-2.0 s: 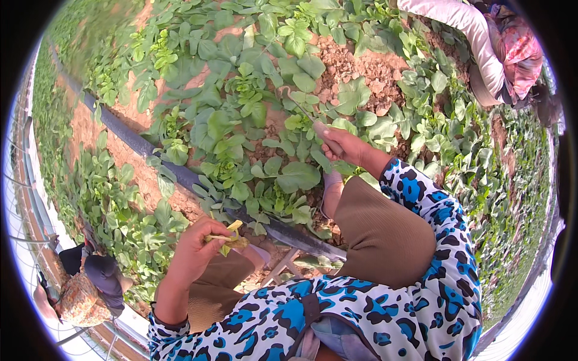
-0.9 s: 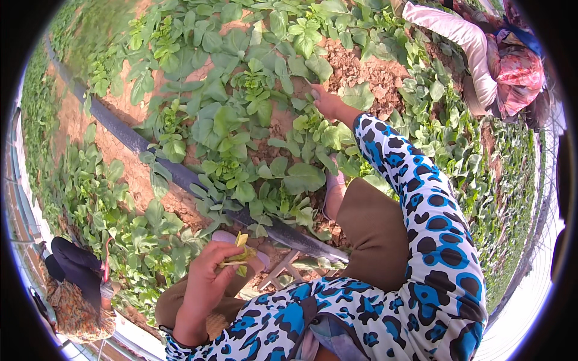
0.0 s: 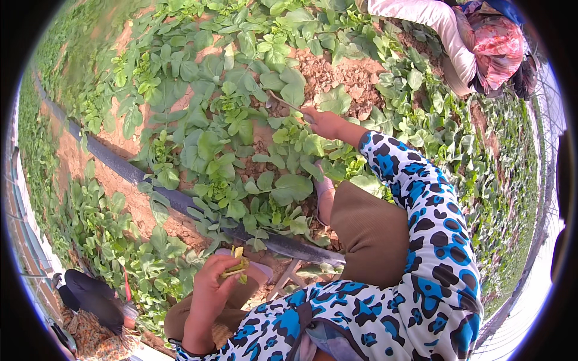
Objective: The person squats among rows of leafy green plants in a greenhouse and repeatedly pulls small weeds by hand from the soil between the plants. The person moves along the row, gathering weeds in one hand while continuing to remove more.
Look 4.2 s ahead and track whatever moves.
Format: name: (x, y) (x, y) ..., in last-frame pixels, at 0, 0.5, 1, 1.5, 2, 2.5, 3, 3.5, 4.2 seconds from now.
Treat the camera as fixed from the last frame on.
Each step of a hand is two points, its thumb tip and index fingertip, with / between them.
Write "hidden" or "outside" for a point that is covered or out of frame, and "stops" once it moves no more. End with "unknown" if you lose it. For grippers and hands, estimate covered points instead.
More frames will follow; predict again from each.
small metal hand hoe: (289, 106) (325, 90) (300, 64) (309, 52) (317, 57) (328, 63) (342, 76) (338, 65) (362, 96)
bunch of yellow-green weeds: (238, 266) (237, 264) (239, 259) (241, 257) (236, 257) (236, 259) (235, 259) (232, 263) (256, 283)
left hand: (237, 276)/(237, 261) (238, 275)/(237, 260) (239, 272)/(239, 257) (241, 272)/(240, 256) (238, 268)/(237, 254) (237, 269)/(237, 256) (236, 272)/(234, 256) (236, 272)/(230, 263) (257, 299)/(259, 287)
right hand: (310, 125)/(303, 108) (349, 119)/(346, 99) (308, 77)/(308, 71) (315, 70)/(318, 56) (326, 81)/(325, 66) (334, 85)/(339, 75) (350, 103)/(350, 97) (350, 83)/(344, 71) (367, 108)/(369, 99)

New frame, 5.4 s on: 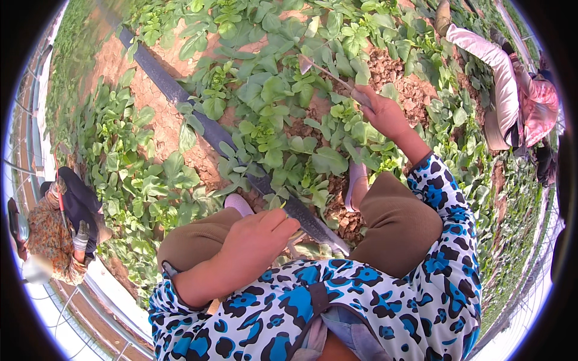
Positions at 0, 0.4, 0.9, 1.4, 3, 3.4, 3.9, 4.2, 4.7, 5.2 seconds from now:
small metal hand hoe: (338, 79) (303, 105) (292, 92) (285, 105) (282, 113) (286, 112) (291, 111) (284, 107) (286, 106) (310, 113)
bunch of yellow-green weeds: (281, 217) (279, 211) (261, 207) (264, 211) (266, 218) (266, 220) (266, 218) (260, 218) (262, 219) hidden
left hand: (282, 243)/(292, 230) (277, 247)/(289, 234) (267, 248)/(276, 231) (269, 248)/(275, 238) (272, 254)/(282, 242) (275, 257)/(282, 245) (277, 254)/(279, 247) (274, 253)/(275, 246) (274, 255)/(279, 245) (272, 255)/(280, 246)
right hand: (362, 109)/(360, 90) (319, 122)/(319, 108) (293, 108)/(296, 92) (293, 126)/(291, 109) (288, 130)/(287, 113) (289, 127)/(289, 108) (296, 124)/(292, 106) (290, 122)/(289, 105) (293, 119)/(292, 102) (323, 139)/(324, 122)

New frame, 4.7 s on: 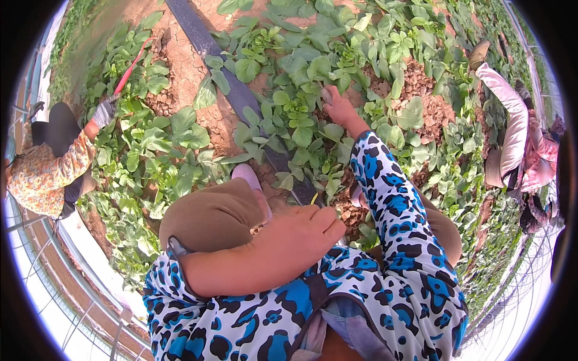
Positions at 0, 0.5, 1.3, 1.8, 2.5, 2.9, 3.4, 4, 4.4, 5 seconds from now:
small metal hand hoe: (323, 89) (343, 103) (338, 97) (355, 96) (276, 149) (228, 133) (199, 75) (217, 115) (220, 135) (232, 126)
bunch of yellow-green weeds: (313, 200) hidden hidden hidden hidden hidden (221, 180) (232, 185) (238, 188) hidden
left hand: (318, 241)/(330, 231) (313, 240)/(328, 232) (313, 233)/(324, 227) (328, 216)/(336, 209) (344, 209)/(348, 201) (302, 234)/(309, 224) (251, 222)/(248, 200) (265, 222)/(263, 206) (266, 226)/(266, 207) (273, 233)/(271, 223)
right hand: (326, 104)/(330, 87) (349, 132)/(354, 115) (345, 128)/(350, 109) (373, 124)/(372, 104) (307, 175)/(305, 153) (248, 157)/(246, 137) (208, 94)/(209, 79) (224, 135)/(226, 117) (241, 155)/(233, 139) (253, 149)/(248, 133)

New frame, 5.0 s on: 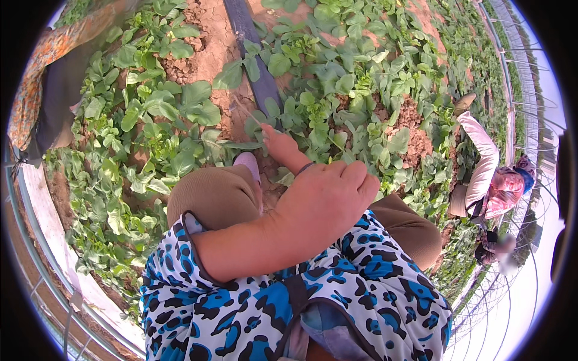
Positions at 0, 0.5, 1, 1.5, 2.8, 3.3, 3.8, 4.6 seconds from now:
small metal hand hoe: (250, 115) (238, 107) (231, 52) (237, 73) (235, 90) (228, 89) (202, 134) (193, 119)
bunch of yellow-green weeds: hidden hidden (304, 137) (319, 143) hidden hidden hidden hidden
left hand: (349, 202)/(356, 190) (341, 205)/(355, 186) (332, 178)/(346, 146) (341, 183)/(353, 161) (345, 194)/(353, 173) (345, 191)/(348, 175) (346, 193)/(348, 176) (346, 196)/(350, 177)
right hand: (265, 141)/(264, 125) (250, 133)/(249, 113) (239, 75)/(237, 58) (245, 103)/(243, 84) (239, 114)/(242, 99) (242, 115)/(242, 97) (226, 155)/(222, 139) (217, 148)/(210, 130)

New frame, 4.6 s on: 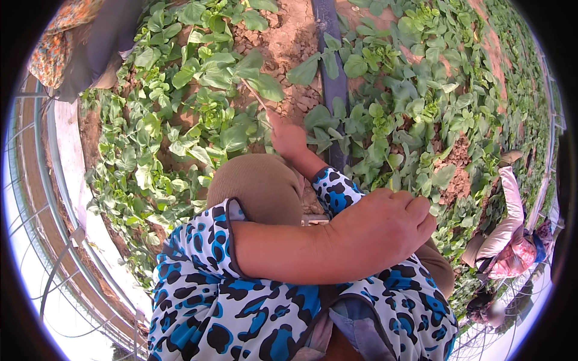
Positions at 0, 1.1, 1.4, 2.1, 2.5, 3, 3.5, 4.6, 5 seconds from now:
small metal hand hoe: (256, 96) (313, 122) (309, 123) (362, 87) (357, 90) (361, 95) (362, 100) (376, 103) (376, 97)
left hand: (404, 236)/(415, 219) (396, 243)/(407, 237) (400, 246)/(411, 241) (394, 243)/(414, 236) (392, 241)/(409, 235) (397, 242)/(414, 237) (405, 244)/(419, 238) (406, 235)/(420, 230) (411, 227)/(423, 221)
right hand: (273, 131)/(270, 112) (316, 155)/(321, 138) (315, 155)/(320, 136) (349, 116)/(357, 105) (352, 119)/(356, 105) (355, 131)/(360, 117) (364, 138)/(366, 120) (370, 129)/(377, 117) (371, 131)/(376, 117)

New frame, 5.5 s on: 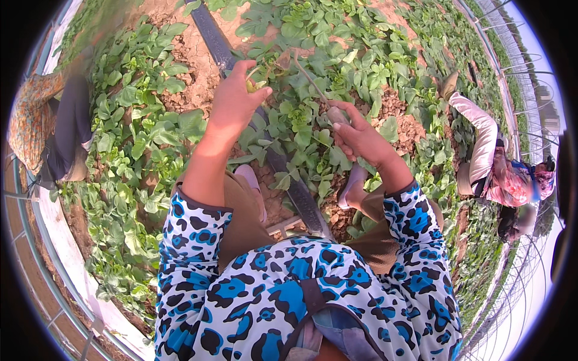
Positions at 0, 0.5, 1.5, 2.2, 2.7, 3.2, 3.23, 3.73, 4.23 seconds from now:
small metal hand hoe: (313, 84) (347, 102) (396, 93) (384, 81) (385, 84) (390, 102) (390, 104) (391, 102) (386, 103)
bunch of yellow-green weeds: (251, 83) (297, 89) (375, 132) (364, 107) (366, 118) (373, 118) (373, 119) (363, 112) (173, 30)
left hand: (270, 90)/(259, 67) (292, 83)/(288, 78) (379, 125)/(379, 124) (370, 104)/(368, 106) (364, 111)/(368, 109) (380, 125)/(370, 114) (381, 127)/(369, 114) (369, 116)/(367, 112) (179, 33)/(171, 21)
right hand: (335, 128)/(330, 107) (371, 161)/(365, 133) (382, 126)/(379, 121) (373, 122)/(371, 116) (374, 123)/(371, 117) (390, 118)/(377, 114) (391, 119)/(378, 115) stops

